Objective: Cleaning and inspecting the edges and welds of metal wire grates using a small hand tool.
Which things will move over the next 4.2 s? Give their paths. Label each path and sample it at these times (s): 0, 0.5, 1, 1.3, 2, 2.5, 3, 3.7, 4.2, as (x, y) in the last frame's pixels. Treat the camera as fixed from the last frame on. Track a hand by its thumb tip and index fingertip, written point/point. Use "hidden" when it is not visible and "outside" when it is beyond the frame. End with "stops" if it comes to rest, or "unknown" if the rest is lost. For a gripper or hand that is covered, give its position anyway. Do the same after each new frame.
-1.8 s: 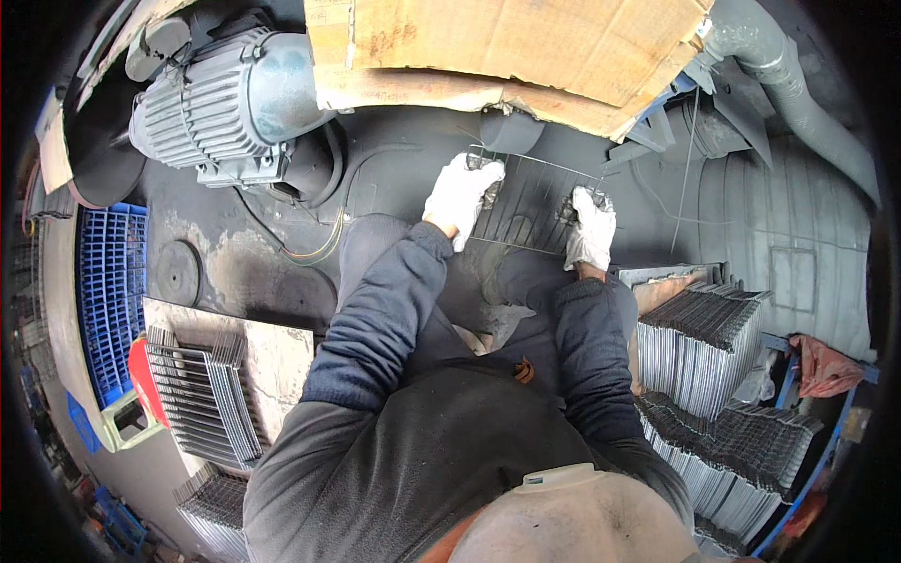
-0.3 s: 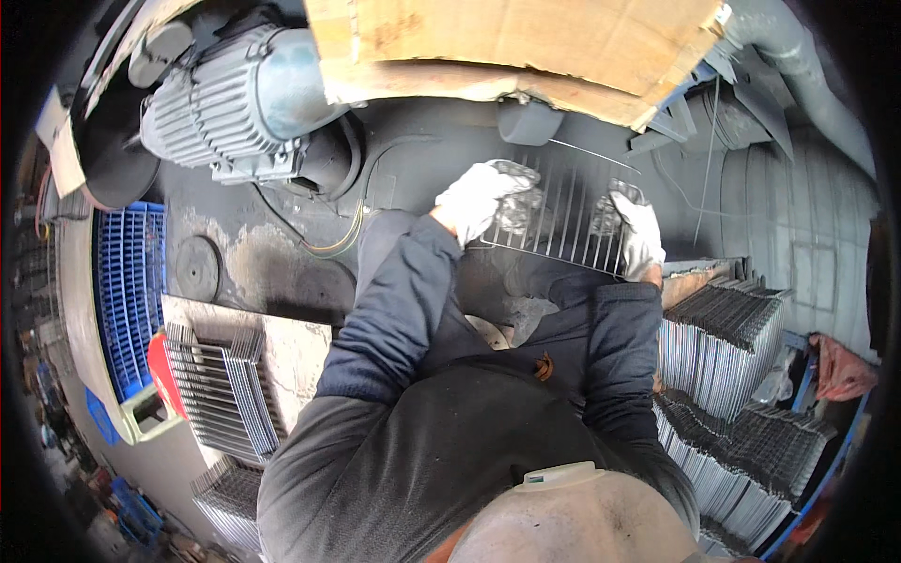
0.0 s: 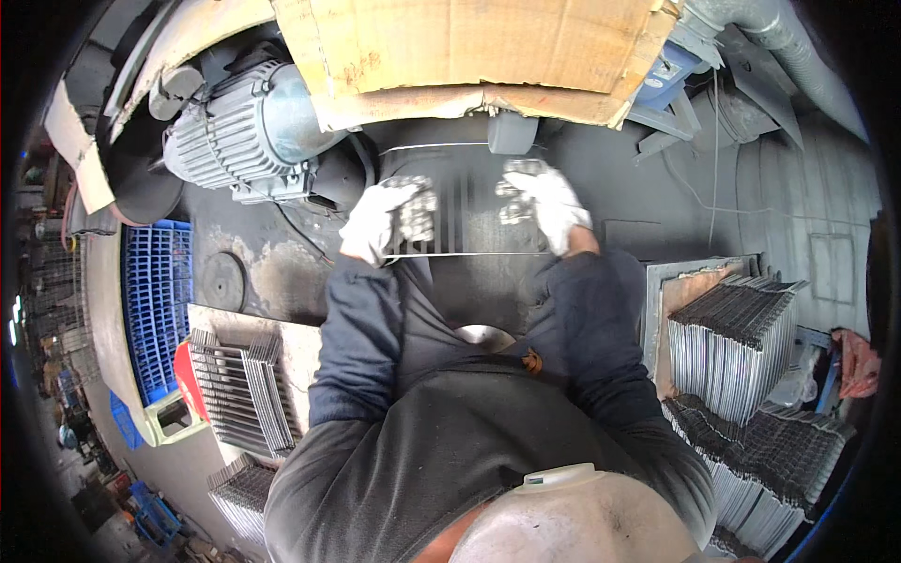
metal wire grate: (465, 200) (425, 270) (493, 303) (508, 316) (502, 311) (518, 231) (524, 240) (514, 207) (490, 206)
left hand: (414, 185)/(427, 186) (365, 287)/(363, 268) (412, 316)/(408, 280) (413, 331)/(414, 301) (463, 313)/(487, 291) (449, 247)/(455, 233) (477, 227)/(472, 218) (472, 180)/(470, 188) (447, 189)/(448, 195)
right hand: (509, 174)/(507, 169) (488, 242)/(479, 222) (576, 305)/(603, 245) (582, 317)/(668, 255) (524, 321)/(522, 295) (587, 262)/(583, 237) (573, 221)/(575, 209) (559, 195)/(564, 192) (538, 190)/(540, 186)

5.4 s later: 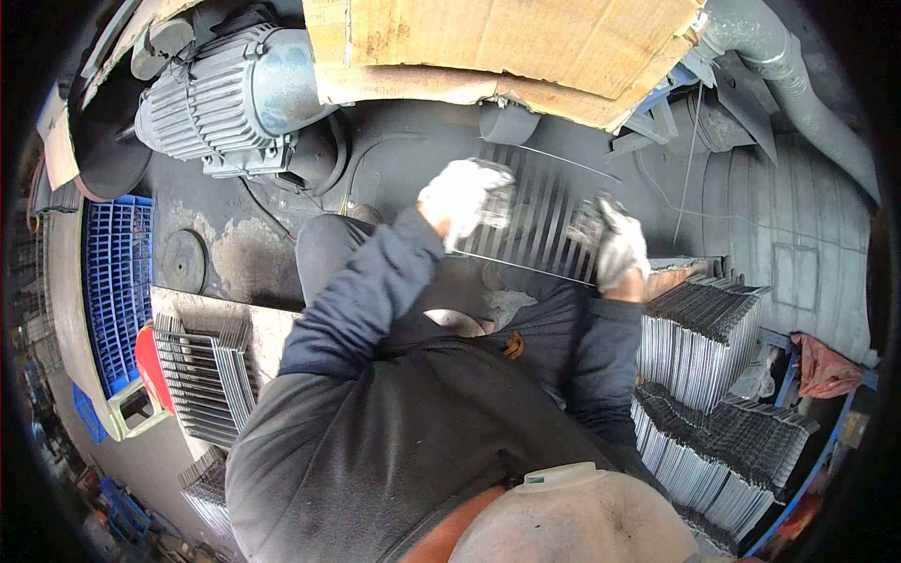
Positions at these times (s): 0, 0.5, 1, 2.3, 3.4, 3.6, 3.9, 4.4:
metal wire grate: (539, 211) (470, 197) (418, 198) (463, 250) (451, 184) (465, 187) (535, 191) (413, 244)
left hand: (482, 186)/(498, 178) (417, 167)/(433, 170) (345, 178)/(364, 175) (393, 261)/(383, 225) (415, 170)/(404, 172) (420, 151)/(429, 162) (486, 158)/(496, 169) (330, 242)/(341, 220)
right hand: (601, 197)/(591, 192) (532, 173)/(532, 163) (469, 172)/(467, 175) (521, 260)/(525, 224) (500, 155)/(496, 157) (547, 166)/(523, 160) (599, 174)/(577, 162) (491, 222)/(461, 195)

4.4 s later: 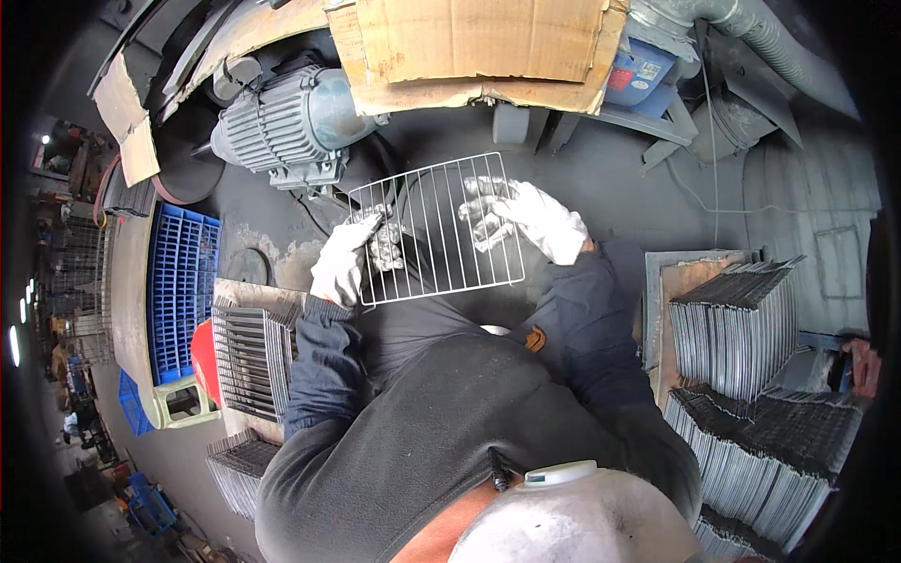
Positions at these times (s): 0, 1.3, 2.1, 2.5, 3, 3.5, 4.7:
metal wire grate: (435, 229) (508, 227) (531, 216) (523, 207) (524, 200) (494, 201) (454, 211)
left hand: (368, 232)/(377, 213) (452, 265)/(453, 241) (526, 335)/(543, 262) (457, 212)/(419, 171) (481, 174)/(490, 180) (454, 181)/(462, 185) (406, 197)/(417, 197)
right hand: (494, 202)/(473, 187) (555, 240)/(577, 205) (526, 280)/(531, 239) (589, 211)/(578, 190) (578, 182)/(568, 173) (544, 182)/(537, 171) (510, 199)/(496, 178)

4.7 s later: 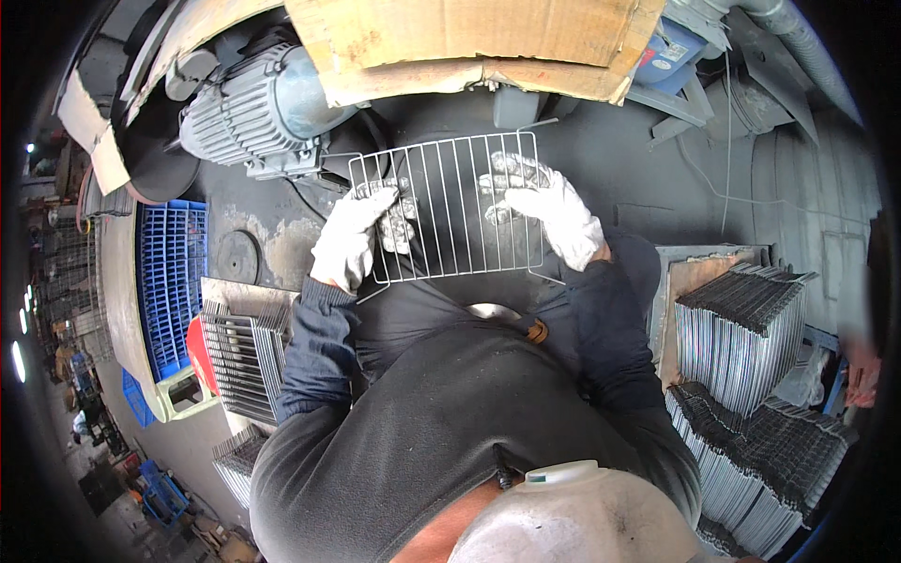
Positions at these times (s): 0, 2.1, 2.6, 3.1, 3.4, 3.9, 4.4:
metal wire grate: (449, 207) (497, 262) (517, 269) (493, 246) (496, 230) (503, 215) (508, 198)
left hand: (393, 192)/(407, 190) (405, 252)/(424, 236) (425, 235)/(452, 237) (383, 224)/(392, 192) (399, 219)/(408, 197) (442, 219)/(432, 213) (460, 187)/(474, 189)
right hand: (513, 194)/(496, 167) (592, 252)/(569, 200) (554, 268)/(581, 240) (549, 249)/(570, 223) (548, 232)/(564, 215) (561, 196)/(556, 198) (572, 181)/(559, 175)

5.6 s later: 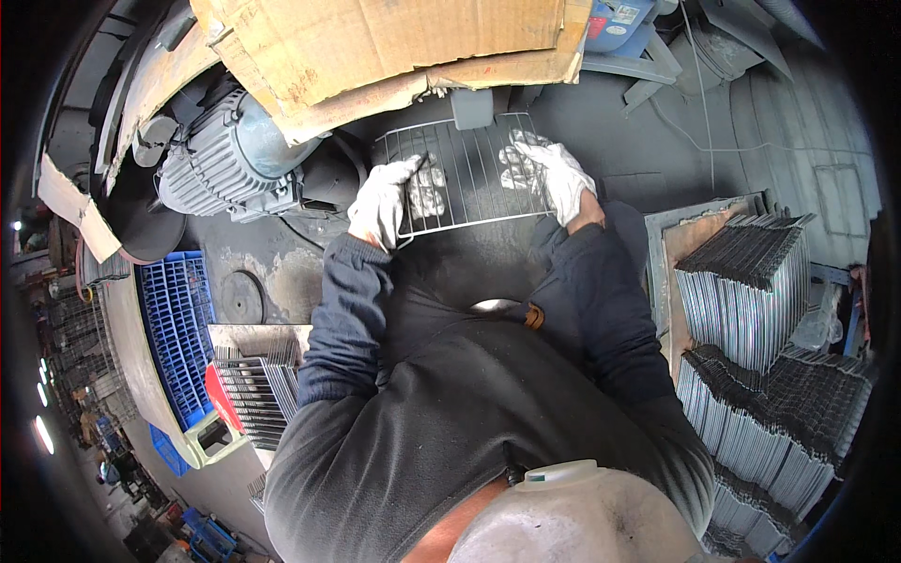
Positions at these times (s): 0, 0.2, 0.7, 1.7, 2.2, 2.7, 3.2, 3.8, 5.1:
metal wire grate: (467, 172) (470, 163) (474, 171) (810, 207) (775, 279) (773, 279) (774, 276) (779, 267) (742, 250)
left hand: (407, 163)/(425, 165) (413, 147)/(434, 149) (412, 159)/(431, 161) (449, 234)/(450, 217) (479, 251)/(486, 237) (465, 254)/(476, 244) (469, 254)/(480, 250) (471, 255)/(479, 252) (211, 395)/(193, 395)
right hand: (524, 145)/(511, 142) (532, 141)/(518, 134) (531, 145)/(518, 133) (808, 292)/(820, 271) (800, 329)/(814, 310) (797, 318)/(808, 298) (787, 313)/(799, 299) (770, 314)/(795, 314) (510, 276)/(528, 262)

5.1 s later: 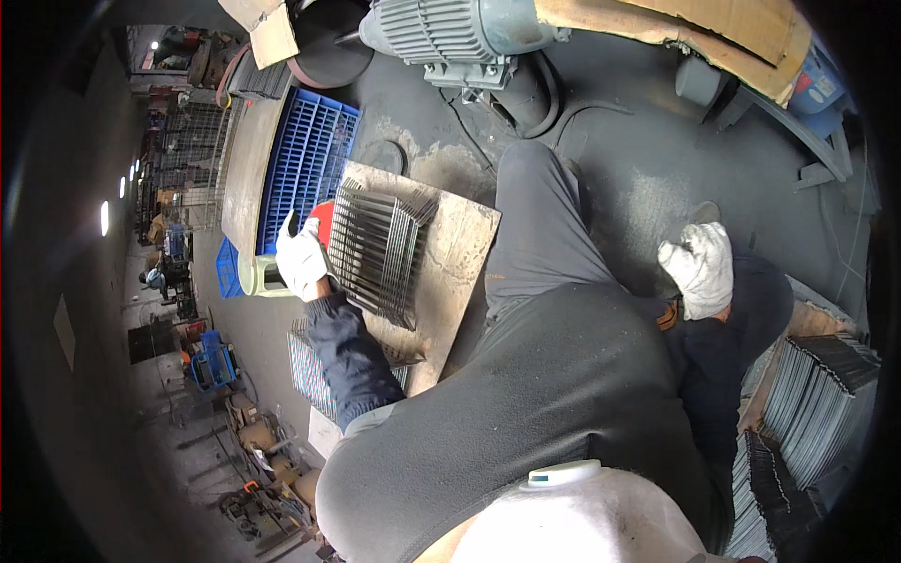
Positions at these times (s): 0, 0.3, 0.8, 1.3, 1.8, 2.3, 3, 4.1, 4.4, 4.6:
metal wire grate: (369, 251) (366, 247) (349, 246) (645, 149) (690, 160) (705, 177) (667, 156) (677, 161) (669, 158) (718, 186)
left hand: (319, 215)/(299, 208) (332, 223)/(324, 233) (306, 202)/(300, 198) (599, 96)/(560, 35) (656, 126)/(657, 131) (677, 136)/(673, 142) (638, 117)/(633, 132) (655, 129)/(647, 135) (641, 125)/(633, 126) (685, 138)/(678, 146)
right hand: (670, 248)/(689, 245) (668, 243)/(687, 250) (665, 229)/(674, 230) (706, 128)/(708, 137) (737, 148)/(737, 153) (750, 165)/(747, 173) (714, 145)/(716, 144) (726, 149)/(727, 149) (715, 148)/(716, 147) (758, 173)/(759, 172)

